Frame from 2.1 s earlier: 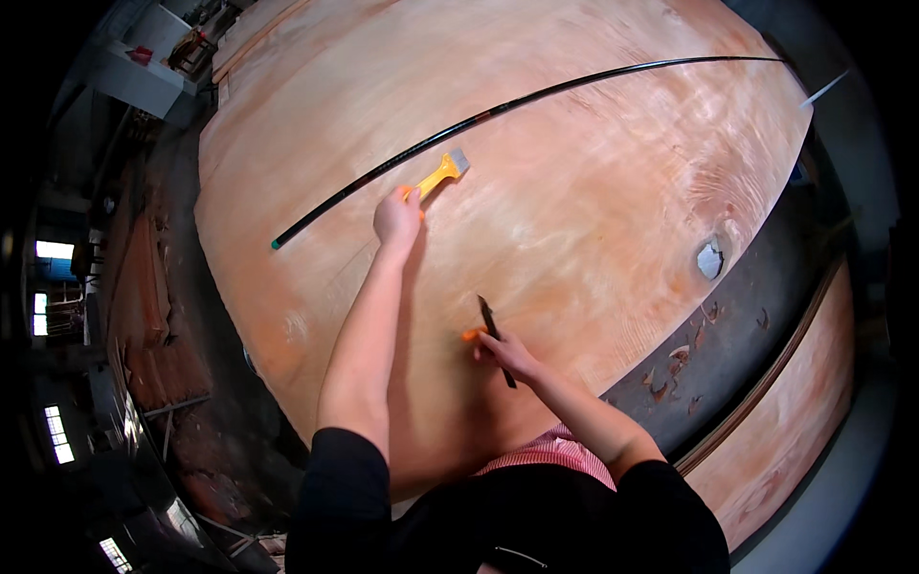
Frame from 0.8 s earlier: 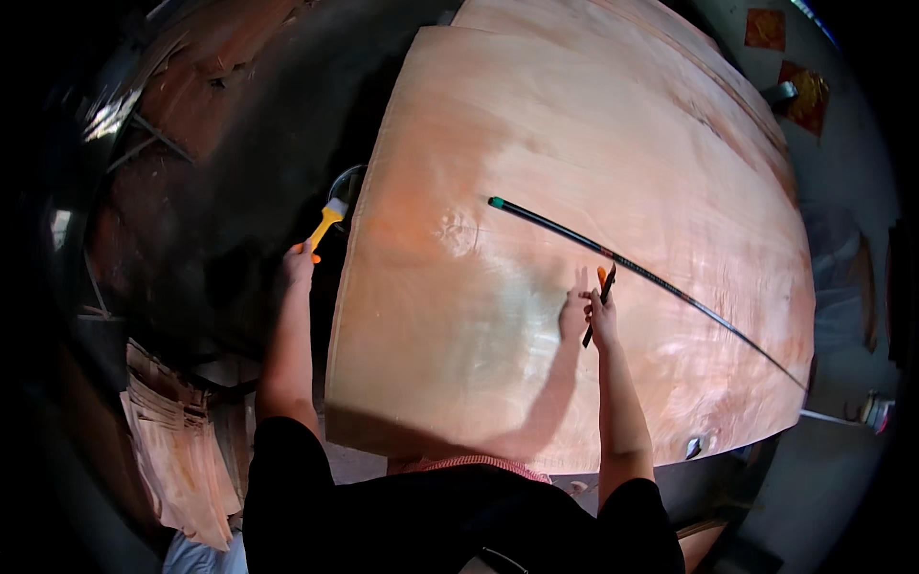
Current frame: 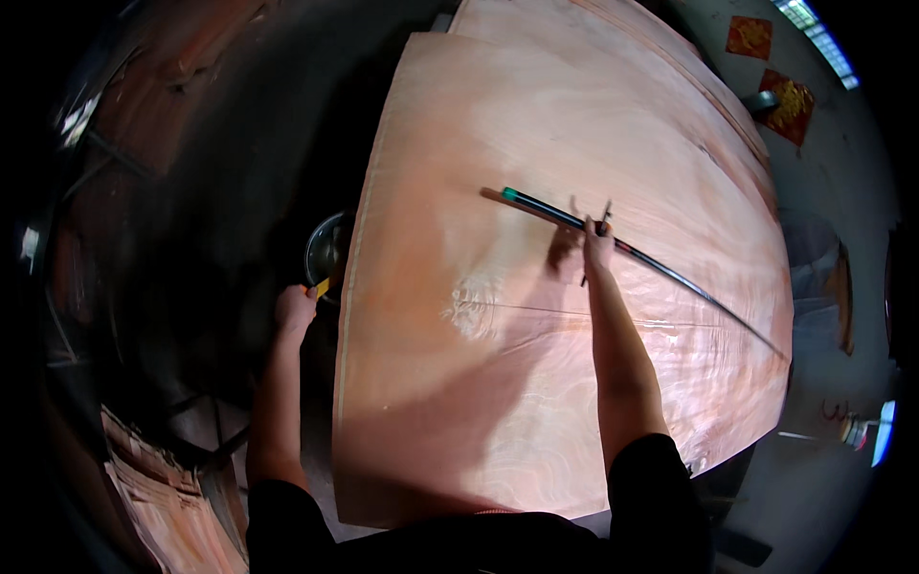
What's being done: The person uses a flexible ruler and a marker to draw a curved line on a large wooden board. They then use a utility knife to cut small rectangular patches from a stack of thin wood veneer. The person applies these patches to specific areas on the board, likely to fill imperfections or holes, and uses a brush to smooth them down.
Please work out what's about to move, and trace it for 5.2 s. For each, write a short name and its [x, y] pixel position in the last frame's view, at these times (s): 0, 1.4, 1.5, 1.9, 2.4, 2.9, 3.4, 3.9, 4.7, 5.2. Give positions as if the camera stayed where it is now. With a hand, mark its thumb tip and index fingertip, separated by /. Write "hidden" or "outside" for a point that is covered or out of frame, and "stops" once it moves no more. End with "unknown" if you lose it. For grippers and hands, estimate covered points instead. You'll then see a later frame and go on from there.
yellow-handled brush: [322, 287] [676, 348] [694, 349] [697, 329] [632, 325] [656, 347] [728, 348] [753, 341] [717, 335] [621, 420]
black utility knife: [597, 241] [639, 517] [646, 511] [669, 511] [695, 465] [719, 429] [733, 402] [732, 405] [732, 402] [712, 426]
long black rod with green end cap: [662, 268] [645, 203] stops
left hand: [314, 289]/[309, 301] [664, 355]/[658, 359] [685, 352]/[680, 356] [693, 330]/[685, 331] [626, 330]/[615, 337] [652, 353]/[651, 357] [725, 358]/[721, 363] [749, 343]/[746, 346] [715, 337]/[709, 338] [612, 441]/[607, 439]
right hand: [588, 218]/[592, 224] [639, 515]/[634, 516] [645, 511]/[641, 512] [667, 510]/[665, 507] [693, 467]/[690, 464] [718, 429]/[715, 425] [732, 400]/[737, 392] [731, 404]/[736, 395] [730, 400]/[736, 392] [713, 425]/[716, 416]

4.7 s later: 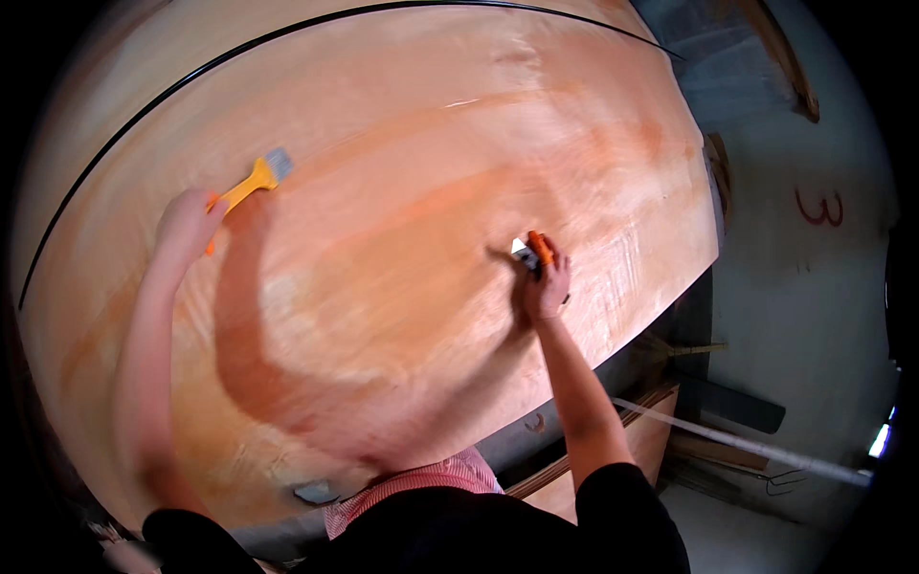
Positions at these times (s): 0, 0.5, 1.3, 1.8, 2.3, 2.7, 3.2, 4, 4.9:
yellow-handled brush: [248, 184] [140, 447] outside outside outside [126, 562] [61, 442] stops
black utility knife: [536, 265] [457, 359] [403, 513] [305, 515] [181, 528] [128, 489] [132, 489] [136, 482] [193, 542]
left hand: [222, 202]/[214, 216] [148, 467]/[154, 461] outside outside outside [142, 567]/[141, 561] [70, 440]/[74, 437] [120, 491]/[124, 490] outside
right hand: [532, 260]/[538, 237] [461, 355]/[451, 336] [408, 513]/[392, 508] [309, 522]/[304, 512] [186, 533]/[187, 530] [120, 484]/[126, 488] [125, 479]/[131, 486] [127, 470]/[134, 476] [193, 541]/[198, 542]

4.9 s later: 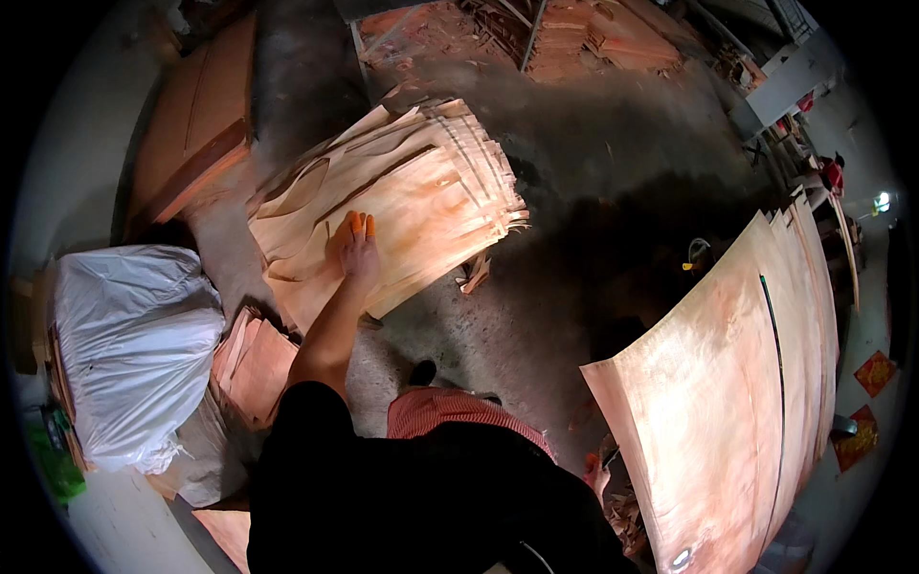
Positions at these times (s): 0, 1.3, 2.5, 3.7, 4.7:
black utility knife: [607, 459] [497, 518] outside outside outside
large veneer sheet with knot hole: [711, 438] [711, 438] [711, 438] [699, 477] [745, 521]
small veneer piece with leaf-shaped cutout: [366, 194] [507, 233] [767, 470] [751, 474] [751, 474]
left hand: [370, 248]/[366, 217] [433, 283]/[436, 263] [759, 507]/[762, 504] [626, 504]/[629, 505] [756, 504]/[755, 494]
right hand: [601, 454]/[591, 456] [494, 521]/[492, 518] outside outside outside

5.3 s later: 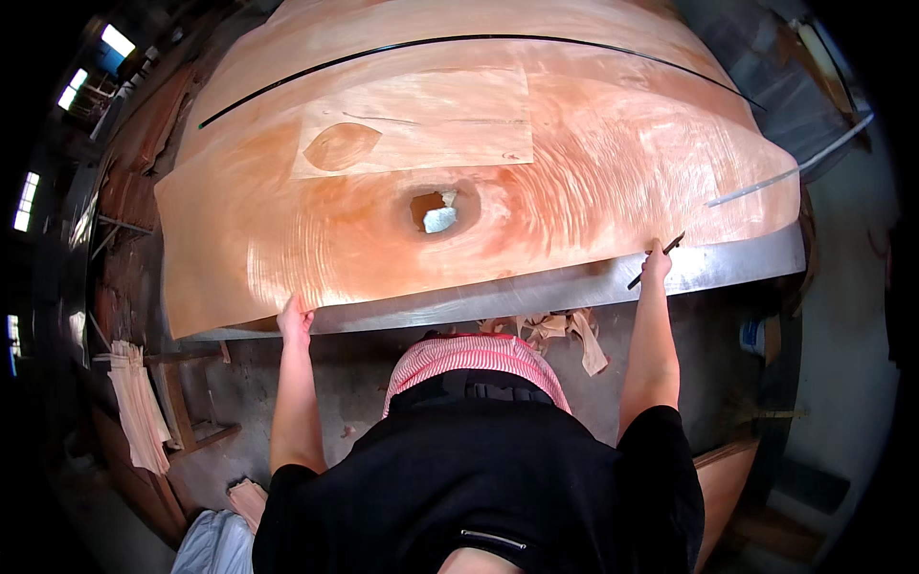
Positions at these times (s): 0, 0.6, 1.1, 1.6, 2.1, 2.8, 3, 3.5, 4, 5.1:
black utility knife: [656, 260] [575, 244] [559, 260] [558, 258] [518, 202] [527, 226] [528, 245] [528, 244] [444, 243] [451, 265]
large veneer sheet with knot hole: [452, 165] [431, 129] [379, 118] [357, 122] [382, 124] stops
small veneer piece with leaf-shaped cutout: [419, 122] [419, 122] [419, 122] [419, 122] [416, 125] [412, 172] [416, 186] stops
left hand: [295, 292]/[300, 293] [305, 295]/[328, 310] [322, 260]/[311, 236] [266, 275]/[252, 262] [383, 184]/[387, 159] [387, 227]/[395, 209] [402, 249]/[402, 224] [409, 232]/[400, 203] [386, 219]/[377, 194] [399, 223]/[388, 198]
right hand: [656, 239]/[652, 249] [569, 248]/[566, 234] [561, 259]/[554, 229] [559, 259]/[557, 231] [514, 180]/[507, 181] [514, 214]/[512, 225] [515, 232]/[512, 242] [515, 236]/[515, 247] [451, 252]/[448, 252] [463, 277]/[464, 275]

